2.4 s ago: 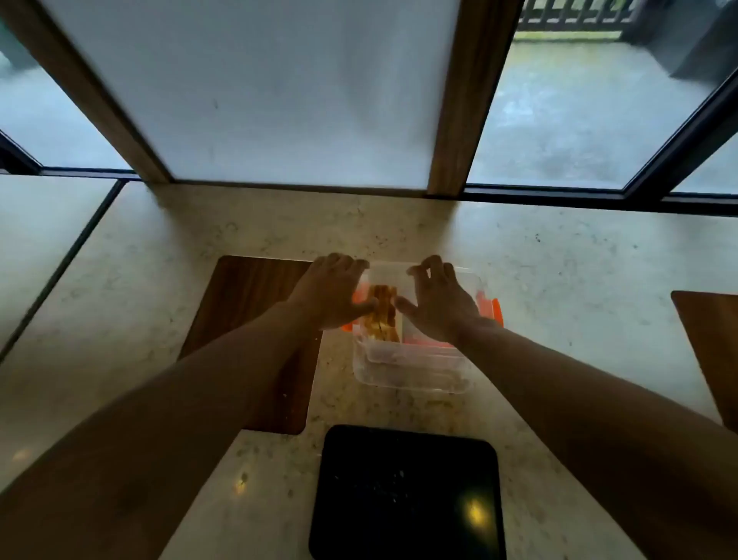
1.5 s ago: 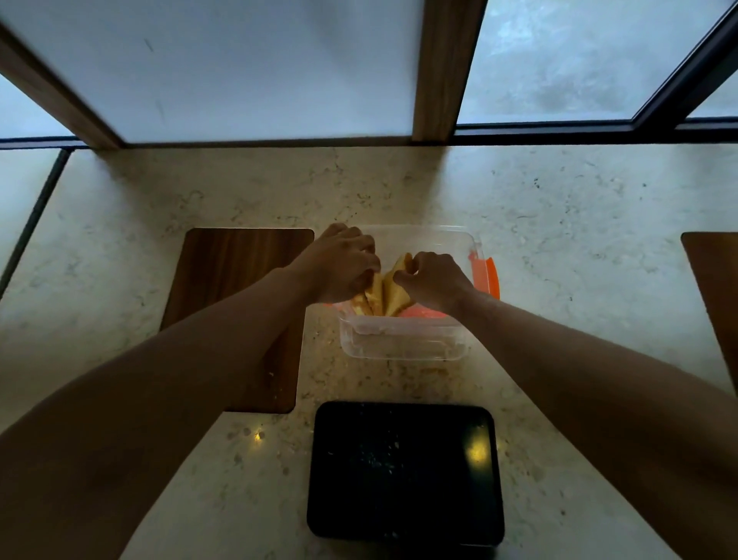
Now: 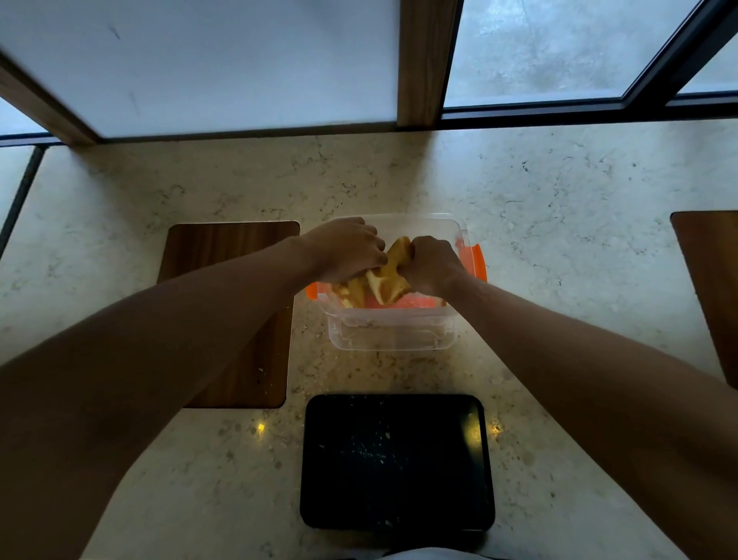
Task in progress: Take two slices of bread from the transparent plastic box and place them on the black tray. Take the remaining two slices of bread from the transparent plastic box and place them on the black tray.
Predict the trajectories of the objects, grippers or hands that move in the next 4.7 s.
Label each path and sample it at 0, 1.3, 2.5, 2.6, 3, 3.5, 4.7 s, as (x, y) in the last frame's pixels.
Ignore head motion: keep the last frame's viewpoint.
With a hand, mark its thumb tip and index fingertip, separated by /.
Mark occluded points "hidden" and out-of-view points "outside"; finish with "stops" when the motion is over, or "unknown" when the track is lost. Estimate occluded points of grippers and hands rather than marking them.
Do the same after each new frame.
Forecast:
pale bread slice: (394, 272) (450, 413) (438, 426) (439, 427) (439, 428) (440, 423) (445, 426)
pale bread slice: (369, 284) (339, 421) (350, 428) (350, 429) (349, 427) (347, 424) (343, 426)
left hand: (371, 267)/(378, 264) (321, 422)/(315, 410) (336, 426)/(323, 437) (334, 425)/(321, 430) (387, 419)/(368, 418) (381, 419)/(363, 416) (337, 278)/(328, 259)
right hand: (401, 262)/(409, 266) (469, 408)/(465, 389) (464, 430)/(477, 443) (467, 431)/(482, 443) (405, 419)/(423, 421) (408, 419)/(423, 411) (336, 274)/(359, 261)

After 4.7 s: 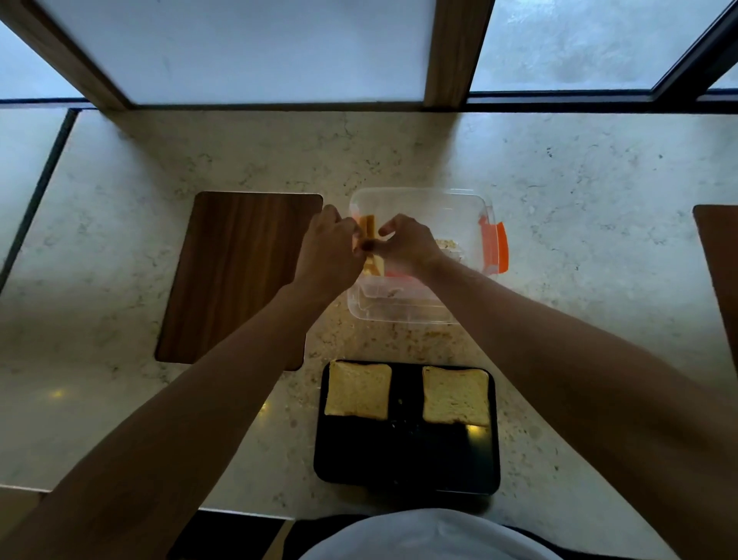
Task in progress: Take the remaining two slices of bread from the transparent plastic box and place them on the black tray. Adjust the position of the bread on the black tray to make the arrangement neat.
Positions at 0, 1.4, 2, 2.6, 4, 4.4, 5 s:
pale bread slice: (372, 244) (404, 253) (441, 208) (492, 347) (448, 454) stops
brown crust bread slice: (363, 242) (381, 263) (409, 253) (358, 357) (360, 453) (358, 454) (348, 454)
left hand: (361, 247)/(354, 229) (384, 252)/(405, 238) (392, 245)/(402, 234) (337, 371)/(333, 349) (336, 437)/(321, 451) (325, 441)/(315, 434) (321, 447)/(315, 437)
right hand: (360, 244)/(382, 233) (409, 252)/(419, 249) (450, 205)/(465, 188) (521, 372)/(527, 352) (477, 452)/(485, 463) (383, 446)/(377, 428) (365, 452)/(363, 426)

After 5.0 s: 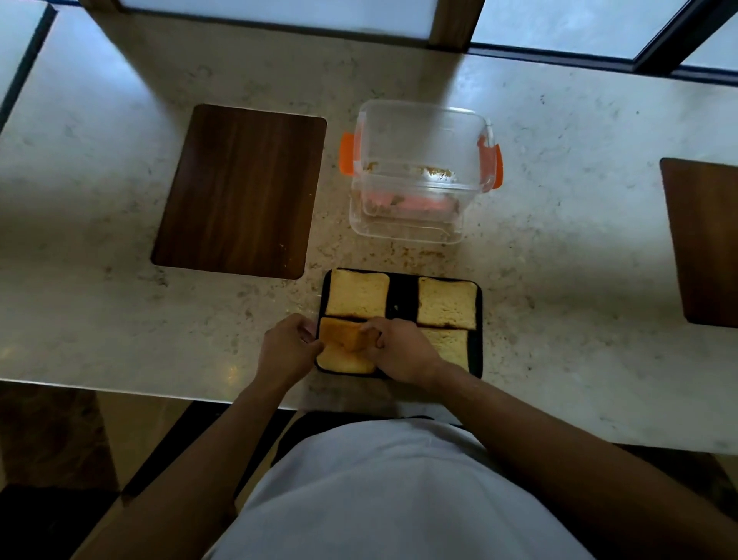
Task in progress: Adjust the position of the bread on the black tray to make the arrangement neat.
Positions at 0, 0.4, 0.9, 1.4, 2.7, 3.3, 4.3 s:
left hand: (320, 346)/(315, 336) (328, 300)/(318, 300) (335, 291)/(321, 287) (351, 274)/(345, 266) (414, 307)/(409, 288) (416, 358)/(414, 338) (426, 349)/(413, 317)
right hand: (364, 345)/(361, 327) (385, 300)/(385, 295) (376, 302)/(376, 289) (401, 288)/(400, 283) (472, 310)/(479, 303) (465, 352)/(479, 342) (470, 347)/(482, 331)

